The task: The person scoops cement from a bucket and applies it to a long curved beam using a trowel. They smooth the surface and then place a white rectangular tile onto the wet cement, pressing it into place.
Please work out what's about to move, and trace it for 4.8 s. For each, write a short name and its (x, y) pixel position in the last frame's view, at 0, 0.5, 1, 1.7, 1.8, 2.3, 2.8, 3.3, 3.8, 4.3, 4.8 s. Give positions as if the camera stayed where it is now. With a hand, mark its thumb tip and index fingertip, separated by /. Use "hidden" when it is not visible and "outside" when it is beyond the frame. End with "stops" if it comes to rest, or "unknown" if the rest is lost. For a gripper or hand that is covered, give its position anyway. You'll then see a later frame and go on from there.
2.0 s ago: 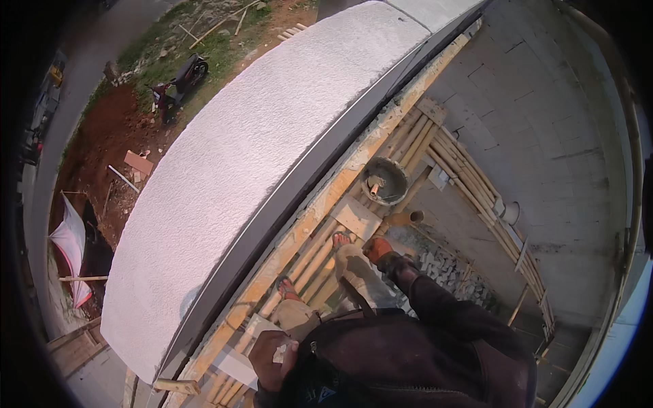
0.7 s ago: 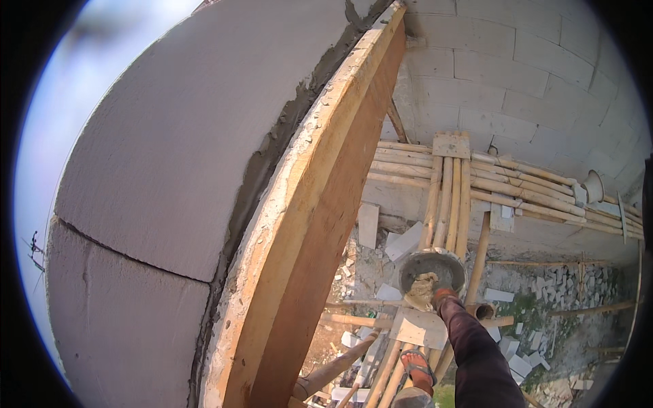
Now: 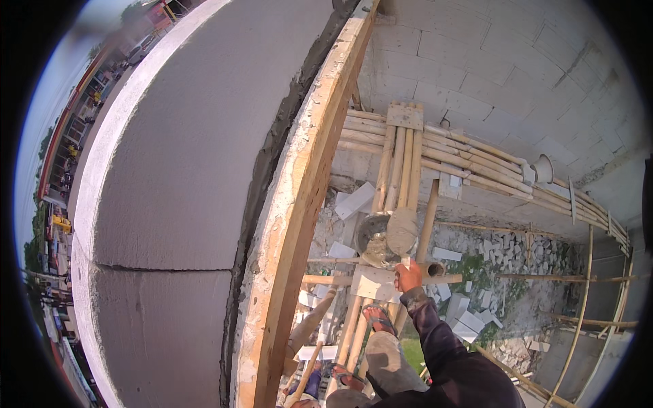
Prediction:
steel trowel with wooden handle: (403, 241) (377, 19) (362, 9) (369, 5) (370, 12) (365, 22) (343, 47) (287, 204) (257, 402) outside outside
left hand: outside/(312, 403) outside outside outside outside outside outside outside outside outside outside
right hand: (397, 265)/(398, 261) (360, 25)/(359, 32) (344, 42)/(352, 34) (367, 10)/(364, 11) (363, 15)/(360, 17) (360, 28)/(356, 31) (335, 64)/(335, 72) (300, 215)/(301, 224) (297, 400)/(293, 386) outside outside

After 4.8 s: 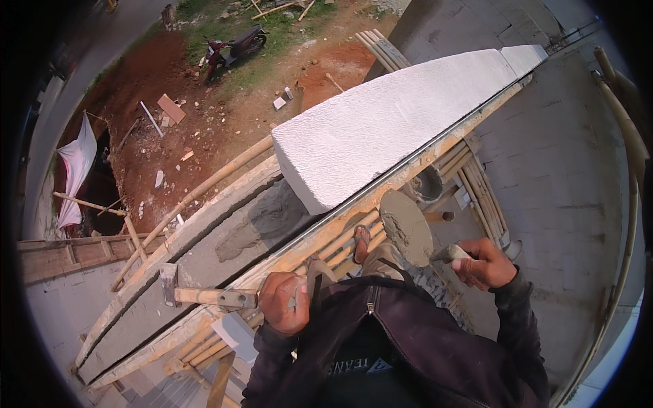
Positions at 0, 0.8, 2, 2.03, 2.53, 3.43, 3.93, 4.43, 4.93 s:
steel trowel with wooden handle: (418, 237) (381, 257) (456, 224) (462, 219) (534, 77) (513, 78) (512, 77) (514, 68) (523, 79)
left hand: (302, 286)/(301, 280) (311, 243)/(258, 193) (328, 214)/(260, 146) (327, 214)/(259, 147) (310, 220)/(232, 163) (302, 226)/(220, 174) stops
right hand: (454, 263)/(460, 271) (423, 276)/(426, 283) (472, 257)/(466, 262) (481, 252)/(475, 257) (526, 111)/(536, 108) (513, 120)/(523, 116) (513, 119)/(522, 114) (518, 104)/(525, 98) (522, 116)/(531, 112)

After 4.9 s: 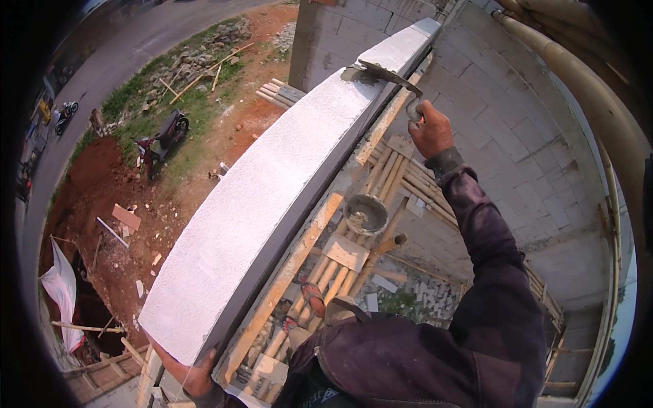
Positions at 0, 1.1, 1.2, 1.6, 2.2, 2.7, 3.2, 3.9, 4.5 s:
steel trowel with wooden handle: (394, 79) (398, 69) (397, 64) (371, 74) (397, 56) (386, 64) (373, 75) (345, 259) (320, 253)
left hand: (213, 351)/(147, 325) (209, 348)/(147, 323) (209, 349)/(147, 323) (210, 349)/(148, 322) (213, 349)/(147, 318) (212, 348)/(144, 316) (210, 346)/(143, 318) (209, 351)/(148, 306) (204, 348)/(149, 305)
right hand: (411, 123)/(419, 112) (415, 112)/(424, 100) (414, 101)/(422, 90) (393, 113)/(398, 100) (414, 71)/(423, 78) (411, 68)/(416, 77) (404, 78)/(408, 90) (377, 275)/(381, 280) (365, 268)/(360, 256)

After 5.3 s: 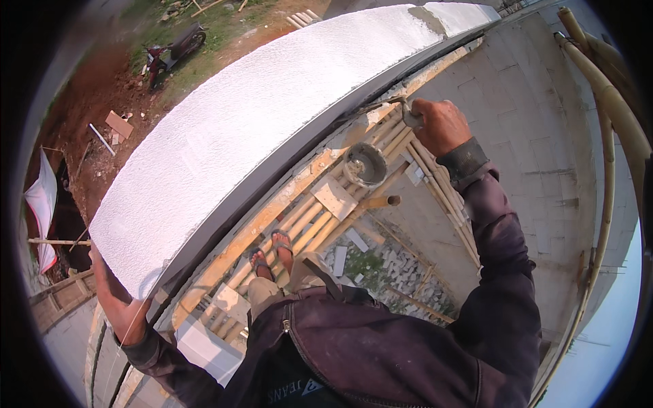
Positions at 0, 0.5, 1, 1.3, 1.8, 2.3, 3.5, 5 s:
steel trowel with wooden handle: (380, 106) (439, 71) (446, 115) (434, 93) (435, 77) (443, 65) (437, 78) (445, 88)
left hand: (151, 282)/(99, 233) (136, 285)/(88, 247) (125, 299)/(83, 256) (127, 294)/(84, 255) (137, 293)/(91, 253) (140, 296)/(92, 252) (144, 285)/(95, 236) (141, 305)/(96, 264)
right hand: (425, 126)/(416, 113) (468, 97)/(466, 86) (450, 148)/(460, 143) (457, 119)/(458, 111) (469, 97)/(463, 89) (465, 76)/(460, 71) (469, 103)/(462, 92) (458, 112)/(467, 103)

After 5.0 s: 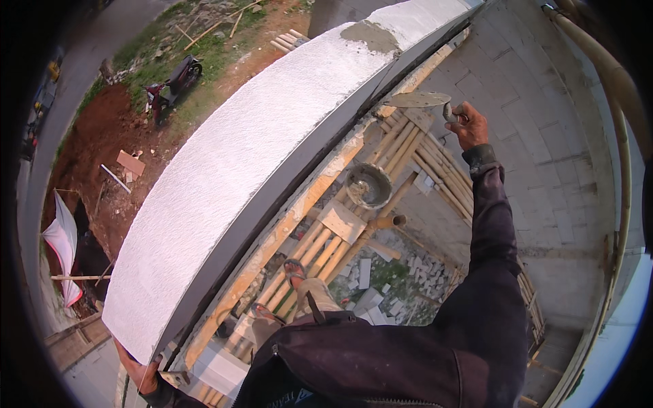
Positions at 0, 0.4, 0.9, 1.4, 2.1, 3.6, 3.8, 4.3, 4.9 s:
steel trowel with wooden handle: (426, 102) (419, 119) (406, 208) (382, 242) (365, 283) (381, 267) (386, 238) (387, 193) hidden
hammer with wooden handle: (175, 377) (175, 377) (175, 377) (158, 377) (163, 379) hidden hidden hidden (151, 384)
black mortar bucket: (368, 187) (368, 187) (368, 187) (368, 187) (368, 187) (368, 187) (368, 187) (368, 187) (346, 213)
left hand: (155, 355)/(116, 322) (159, 356)/(118, 318) (150, 341)/(117, 303) (172, 380)/(167, 365) (181, 386)/(173, 374) (198, 352)/(190, 342) (216, 327)/(211, 320) (223, 274)/(221, 272) (146, 381)/(140, 378)
right hand: (446, 127)/(454, 115) (433, 148)/(441, 141) (402, 232)/(406, 234) (380, 271)/(384, 269) (361, 305)/(363, 301) (371, 300)/(374, 295) (374, 260)/(376, 260) (375, 206)/(379, 206) (286, 194)/(287, 191)

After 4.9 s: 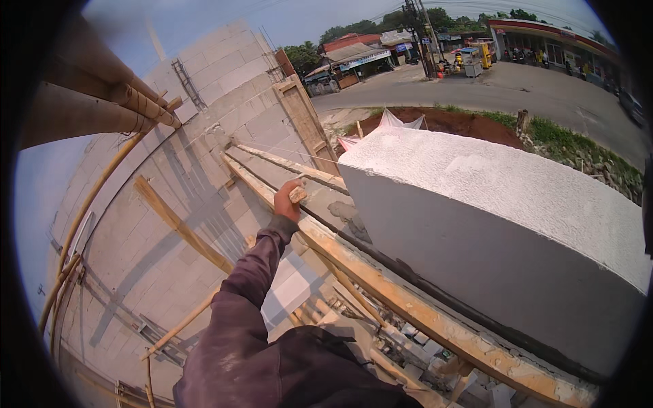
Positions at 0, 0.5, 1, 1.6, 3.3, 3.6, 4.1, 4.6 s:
steel trowel with wooden handle: hidden hidden hidden hidden (349, 378) (347, 391) (344, 354) (359, 351)
hammer with wooden handle: (295, 193) (256, 164) (253, 167) (254, 167) hidden hidden hidden hidden
black mortar bucket: outside outside (392, 400) (371, 376) (355, 353) stops
left hand: (297, 190)/(299, 184) (259, 167)/(261, 159) (258, 170)/(259, 165) (258, 174)/(260, 167) (243, 320)/(248, 324) (278, 311)/(286, 313) (295, 301)/(304, 309) (301, 320)/(307, 325)
right hand: (490, 363)/(492, 363) (459, 371)/(458, 372) outside (398, 392)/(394, 388) (337, 361)/(338, 364) (336, 377)/(332, 385) (338, 357)/(340, 361) (348, 352)/(350, 353)

